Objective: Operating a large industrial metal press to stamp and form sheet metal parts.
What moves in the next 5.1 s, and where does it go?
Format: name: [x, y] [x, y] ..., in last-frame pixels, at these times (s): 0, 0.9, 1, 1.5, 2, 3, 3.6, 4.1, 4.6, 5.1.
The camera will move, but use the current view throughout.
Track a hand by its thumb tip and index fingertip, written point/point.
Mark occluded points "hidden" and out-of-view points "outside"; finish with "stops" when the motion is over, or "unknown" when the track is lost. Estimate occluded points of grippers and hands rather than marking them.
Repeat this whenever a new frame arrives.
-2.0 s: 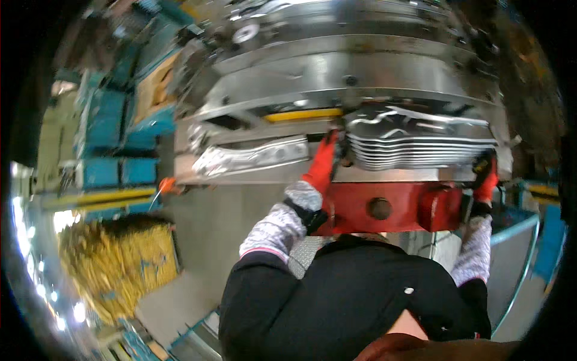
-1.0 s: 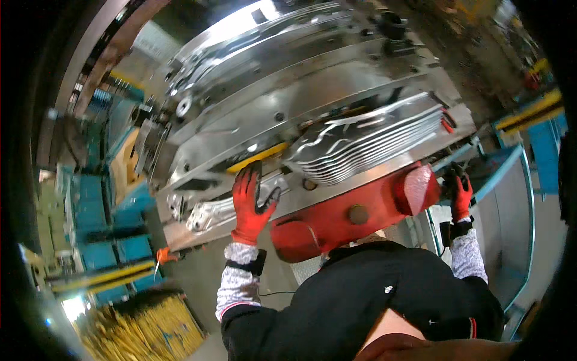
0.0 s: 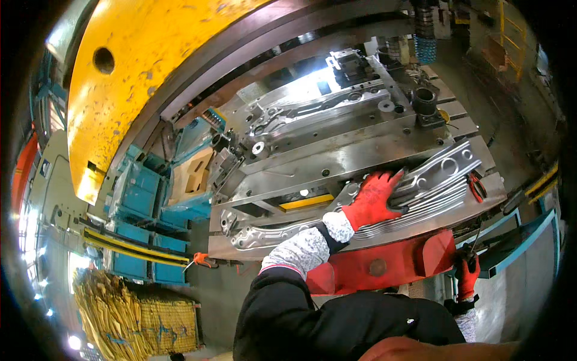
black-handled screwdriver: [471, 253] [477, 255] [478, 254] [470, 252] [486, 264] hidden [483, 237] [389, 129] stops
long stamped sheet metal part: [408, 182] [312, 106] [312, 106] [315, 111] [319, 108] [319, 108] [319, 108] [315, 106] [323, 105] [323, 99]
left hand: [400, 218]/[400, 173] [309, 131]/[311, 93] [309, 130]/[311, 93] [316, 127]/[318, 102] [289, 197]/[279, 176] [315, 277]/[314, 269] [279, 264]/[275, 257] [320, 126]/[310, 94] [321, 116]/[320, 91] [318, 114]/[319, 87]
right hand: [464, 259]/[466, 250] [468, 263]/[476, 253] [469, 264]/[476, 255] [462, 262]/[467, 253] [477, 265]/[478, 261] [446, 257]/[446, 249] [467, 244]/[475, 231] [391, 144]/[400, 131] [391, 150]/[401, 126] [389, 150]/[396, 126]

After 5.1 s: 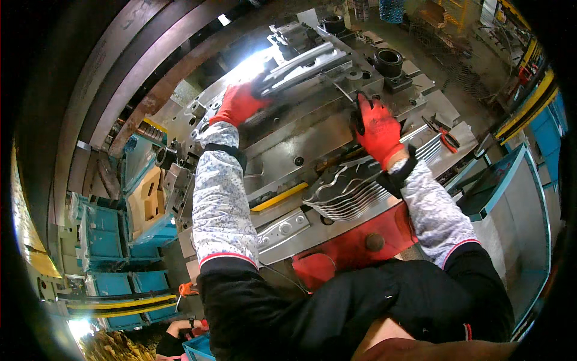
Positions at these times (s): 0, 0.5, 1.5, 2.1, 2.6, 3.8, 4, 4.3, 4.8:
black-handled screwdriver: [352, 104] [389, 105] [424, 207] [432, 207] [447, 209] [455, 199] [451, 217] hidden hidden
long stamped sheet metal part: [273, 80] [268, 197] [273, 232] [266, 248] stops
long stamped sheet metal part: [361, 172] [361, 172] [361, 172] [375, 162] [388, 169] [268, 88] stops
left hand: [267, 99]/[264, 69] [241, 233]/[229, 184] [271, 252]/[263, 220] [376, 185]/[369, 149] [384, 203]/[388, 148] [271, 163]/[255, 125] [260, 261]/[249, 252] [307, 275]/[305, 268] [311, 272]/[305, 266]
right hand: [357, 122]/[361, 95] [391, 126]/[393, 102] [426, 220]/[428, 200] [433, 221]/[435, 203] [447, 220]/[447, 208] [450, 211]/[454, 199] [451, 211]/[450, 207] [430, 214]/[431, 209] [426, 209]/[426, 202]

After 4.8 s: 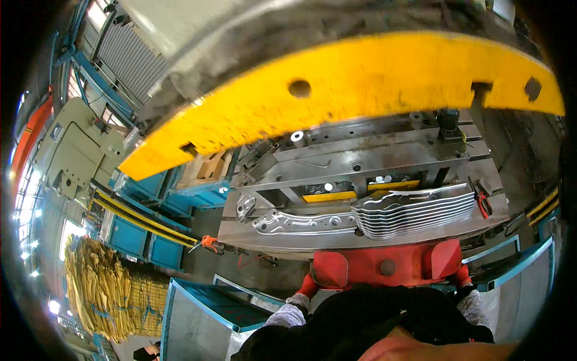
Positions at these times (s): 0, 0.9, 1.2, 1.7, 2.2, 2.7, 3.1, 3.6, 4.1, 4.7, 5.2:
black-handled screwdriver: hidden [422, 142] [413, 141] [419, 136] [460, 202] [454, 240] [460, 261] [453, 272] [462, 270] [444, 270] [475, 261]
long stamped sheet metal part: [357, 105] [357, 105] [358, 106] [363, 91] [309, 201] [308, 222] [313, 213] stops
long stamped sheet metal part: [413, 198] [413, 198] [413, 198] [413, 198] [413, 198] [413, 198] [413, 198] [421, 193] [417, 178] [356, 107] [354, 106]
left hand: [325, 276]/[323, 268] [336, 137]/[329, 106] [356, 123]/[356, 95] [348, 111]/[352, 83] [283, 223]/[290, 186] [303, 239]/[309, 211] [335, 232]/[344, 203] [422, 210]/[426, 186] [396, 204]/[421, 159] [349, 126]/[356, 94] [354, 164]/[353, 126]
right hand: [448, 268]/[451, 262] [427, 161]/[428, 135] [416, 160]/[416, 133] [413, 157]/[419, 129] [454, 219]/[465, 198] [449, 256]/[460, 239] [454, 273]/[466, 258] [449, 283]/[460, 268] [456, 278]/[465, 265] [443, 281]/[449, 268] [468, 273]/[478, 263]

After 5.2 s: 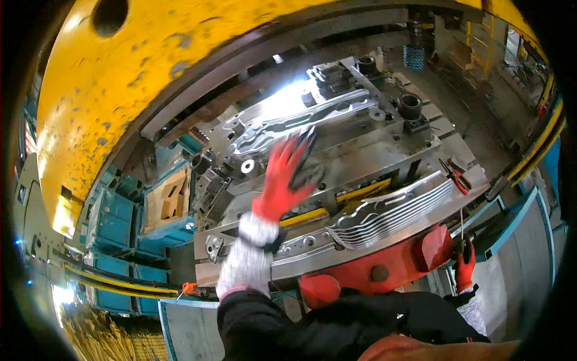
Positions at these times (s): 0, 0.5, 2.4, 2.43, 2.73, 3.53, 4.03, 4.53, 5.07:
black-handled screwdriver: [463, 239] hidden [377, 146] [375, 142] [383, 140] [439, 228] [440, 241] [450, 255] [436, 248]
long stamped sheet metal part: [302, 121] [302, 121] [305, 117] [301, 114] [305, 117] [277, 248] stops
long stamped sheet metal part: [388, 204] [388, 204] [388, 204] [388, 204] [388, 204] [388, 204] [395, 201] [399, 198] [299, 121]
left hand: [315, 188]/[305, 147] [314, 300]/[310, 292] [305, 134]/[300, 103] [302, 133]/[298, 102] [288, 146]/[281, 102] [275, 267]/[273, 238] [395, 219]/[395, 186] [402, 222]/[400, 176] [298, 148]/[298, 108]
right hand: [460, 252]/[467, 240] [441, 252]/[440, 247] [381, 165]/[380, 137] [379, 165]/[379, 137] [387, 162]/[387, 136] [440, 243]/[446, 224] [441, 254]/[446, 237] [446, 264]/[451, 251] [439, 259]/[442, 243]

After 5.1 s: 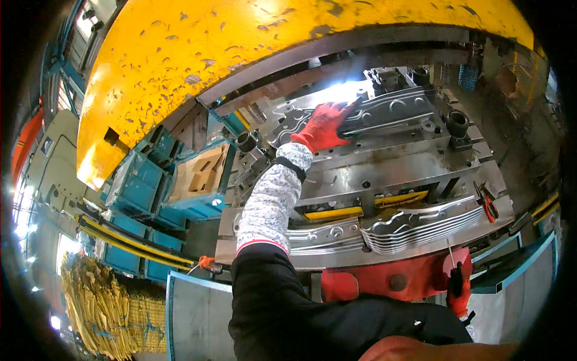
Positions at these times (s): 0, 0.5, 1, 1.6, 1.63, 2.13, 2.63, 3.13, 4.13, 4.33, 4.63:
black-handled screwdriver: [454, 269] [442, 267] [453, 267] hidden hidden hidden hidden [429, 149] [436, 155] [440, 191] [456, 228]
long stamped sheet metal part: [356, 117] [357, 118] [357, 119] [354, 115] [354, 115] [354, 115] [354, 115] [354, 115] [298, 230] [297, 238] [309, 237]
left hand: [350, 144]/[356, 105] [353, 137]/[362, 105] [357, 138]/[357, 109] [324, 290]/[320, 283] [329, 289]/[324, 281] [333, 284]/[331, 275] [323, 294]/[318, 285] [345, 153]/[336, 120] [288, 254]/[288, 220] [296, 257]/[296, 229] [307, 253]/[314, 226]
right hand: [454, 280]/[461, 265] [444, 279]/[448, 265] [451, 277]/[460, 262] [455, 273]/[457, 267] [457, 272]/[459, 266] [453, 268]/[456, 260] [465, 272]/[469, 265] [433, 170]/[433, 143] [433, 176]/[442, 152] [439, 209]/[447, 186] [451, 242]/[460, 222]

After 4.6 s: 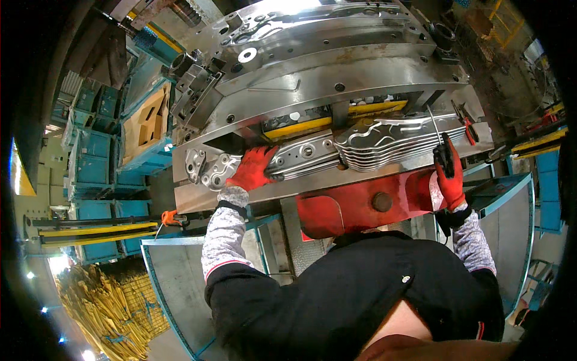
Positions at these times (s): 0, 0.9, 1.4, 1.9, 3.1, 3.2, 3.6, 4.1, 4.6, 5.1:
black-handled screwdriver: [442, 144] [440, 173] [446, 186] [438, 186] [436, 188] [437, 188] [439, 185] [451, 202] [448, 210] [444, 190]
long stamped sheet metal part: [397, 130] [397, 130] [397, 130] [397, 130] [397, 130] [397, 130] [397, 130] [390, 128] [407, 124] [331, 16]
L-shaped metal hex key: [278, 89] [279, 96] [184, 51] [190, 46] [168, 52] [174, 84] [195, 85] [221, 87] [246, 91] hidden
left hand: [273, 181]/[275, 148] [287, 120]/[293, 100] [193, 55]/[182, 46] [203, 41]/[194, 35] [176, 62]/[168, 50] [187, 88]/[180, 69] [233, 121]/[241, 98] [386, 145]/[395, 112] [414, 148]/[417, 106] [334, 48]/outside
right hand: [438, 159]/[446, 138] [436, 185]/[447, 168] [442, 195]/[450, 176] [438, 195]/[445, 180] [434, 201]/[440, 183] [436, 201]/[443, 183] [438, 198]/[444, 180] [445, 213]/[456, 198] [446, 219]/[452, 206] [443, 200]/[448, 182]

